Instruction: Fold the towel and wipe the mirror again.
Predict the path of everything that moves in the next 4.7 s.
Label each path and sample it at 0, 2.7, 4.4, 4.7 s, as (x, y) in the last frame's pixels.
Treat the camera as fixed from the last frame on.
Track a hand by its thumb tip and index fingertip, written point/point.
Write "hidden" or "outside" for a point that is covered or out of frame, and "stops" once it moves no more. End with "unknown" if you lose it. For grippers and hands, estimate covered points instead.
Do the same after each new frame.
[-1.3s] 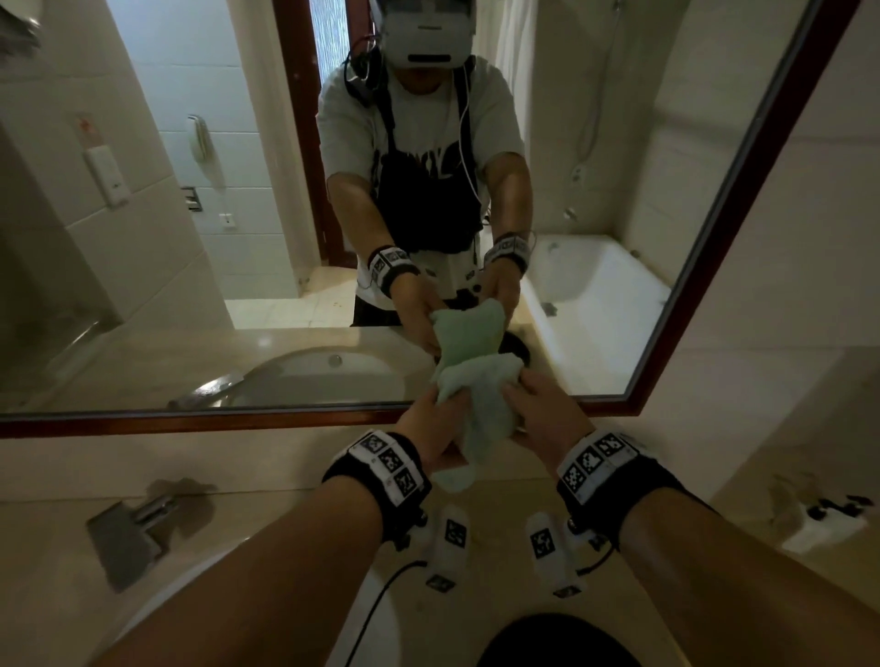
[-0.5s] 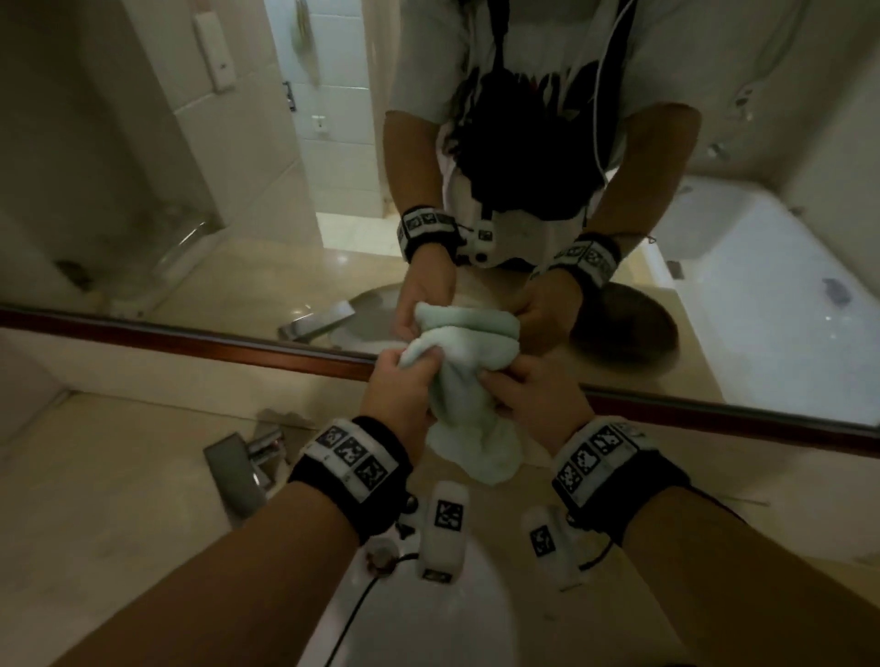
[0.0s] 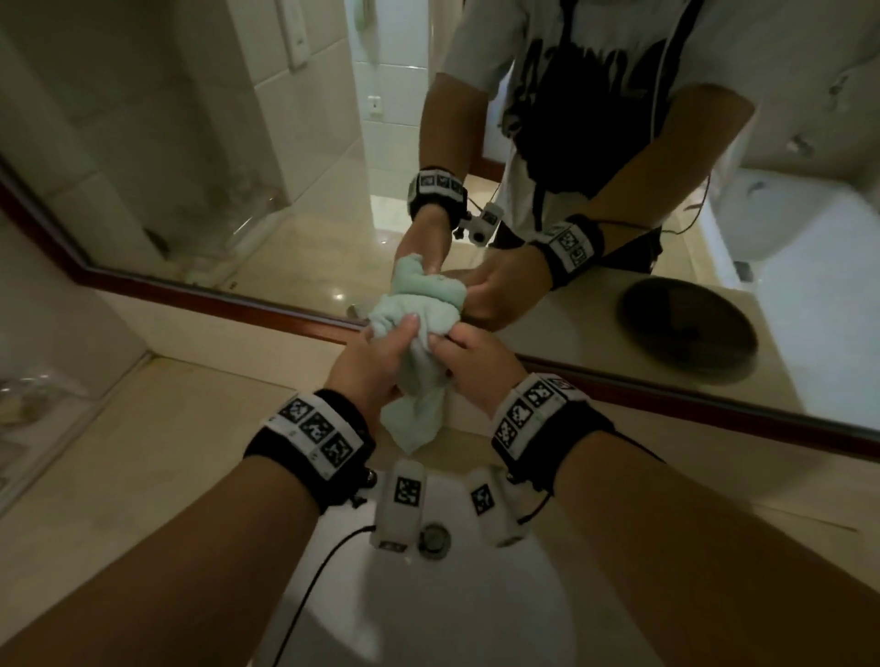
light green towel: (418, 358) hidden (418, 364) (615, 406)

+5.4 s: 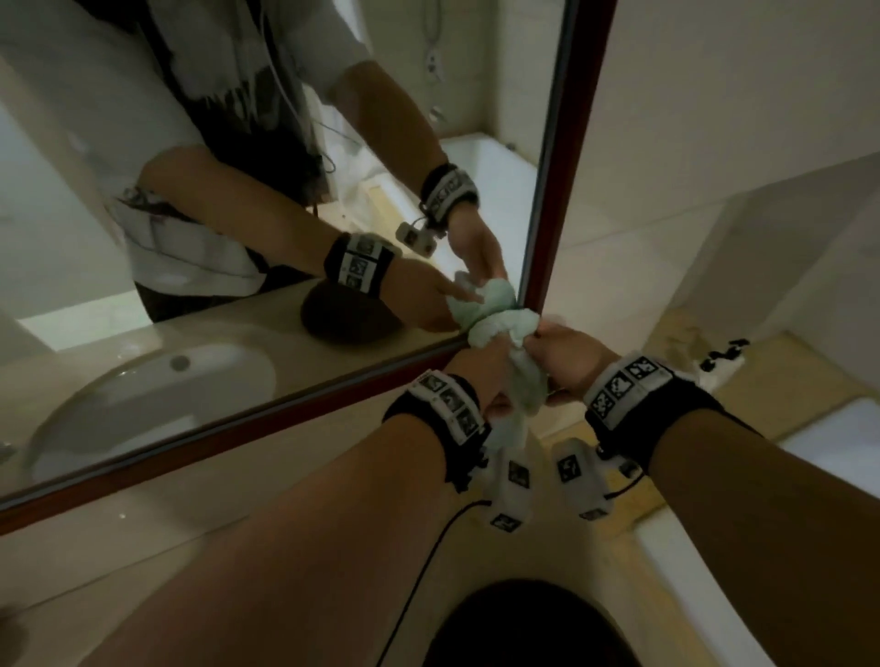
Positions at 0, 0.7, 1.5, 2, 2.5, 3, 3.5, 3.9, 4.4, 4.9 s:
light green towel: (517, 352) outside hidden hidden hidden hidden hidden hidden hidden hidden
left hand: (507, 330)/(502, 358) outside unknown
right hand: (523, 337)/(513, 335) outside unknown

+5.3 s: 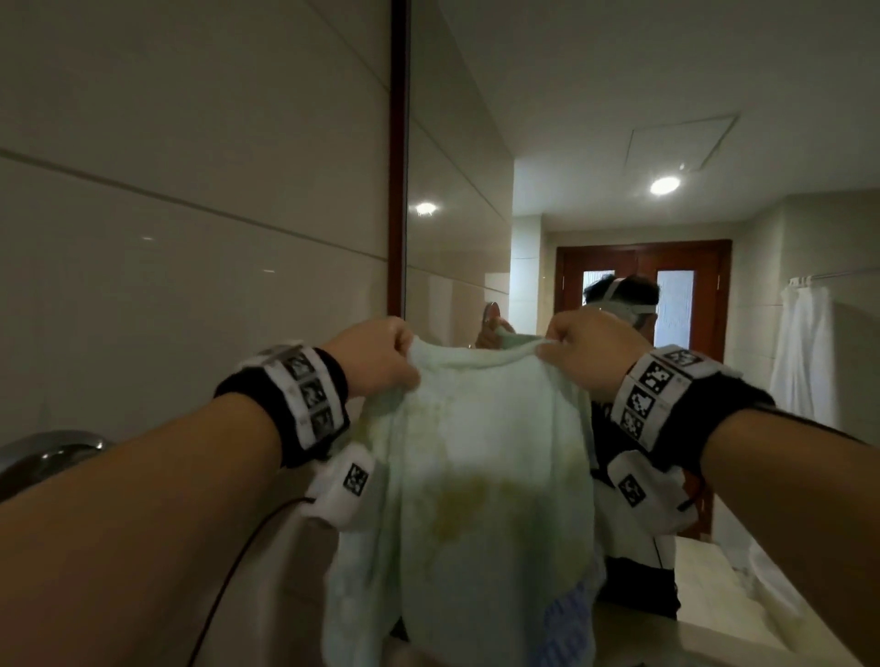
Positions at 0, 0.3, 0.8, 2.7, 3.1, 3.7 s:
light green towel: (474, 495) (465, 411) (441, 315) (435, 289) (440, 247) (454, 208)
left hand: (421, 382)/(408, 366) (432, 291)/(414, 288) (437, 166)/(429, 185) (422, 219)/(422, 178) (426, 176)/(422, 133) (430, 119)/(431, 95)
right hand: (537, 340)/(550, 358) (486, 303)/(484, 300) (412, 267)/(432, 196) (428, 227)/(425, 196) (429, 171)/(430, 141) (448, 118)/(454, 117)

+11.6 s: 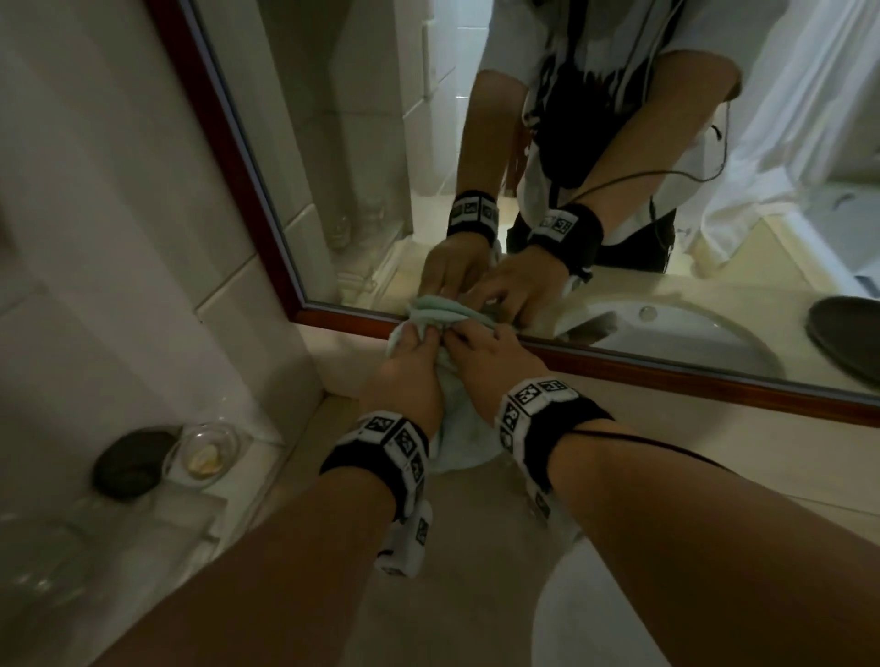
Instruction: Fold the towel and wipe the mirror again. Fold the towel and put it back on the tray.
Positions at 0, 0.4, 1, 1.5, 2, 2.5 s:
light green towel: hidden hidden (513, 97) hidden outside hidden

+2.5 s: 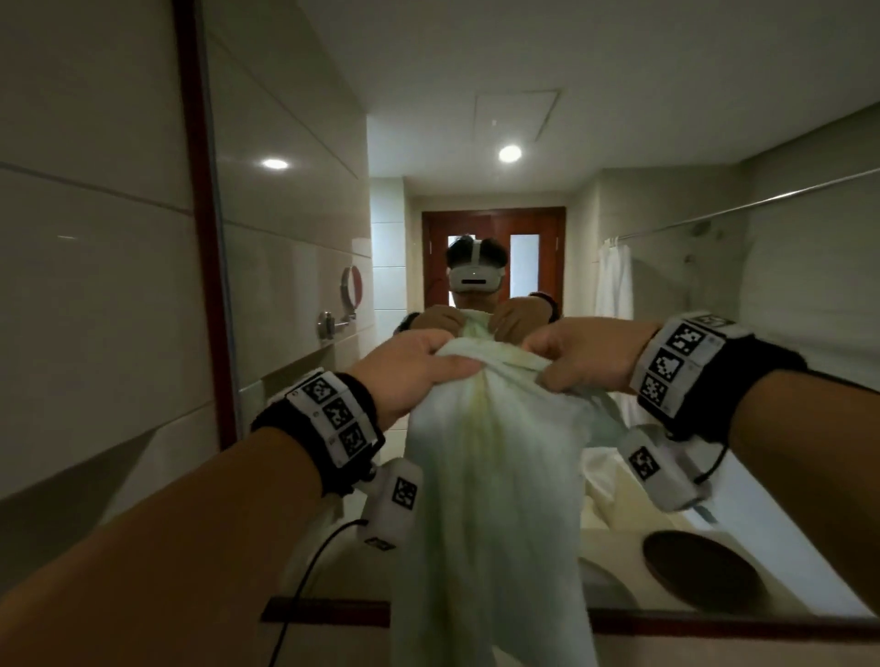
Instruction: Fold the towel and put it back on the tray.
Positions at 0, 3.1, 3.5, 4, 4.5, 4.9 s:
light green towel: (492, 495) hidden outside outside outside outside

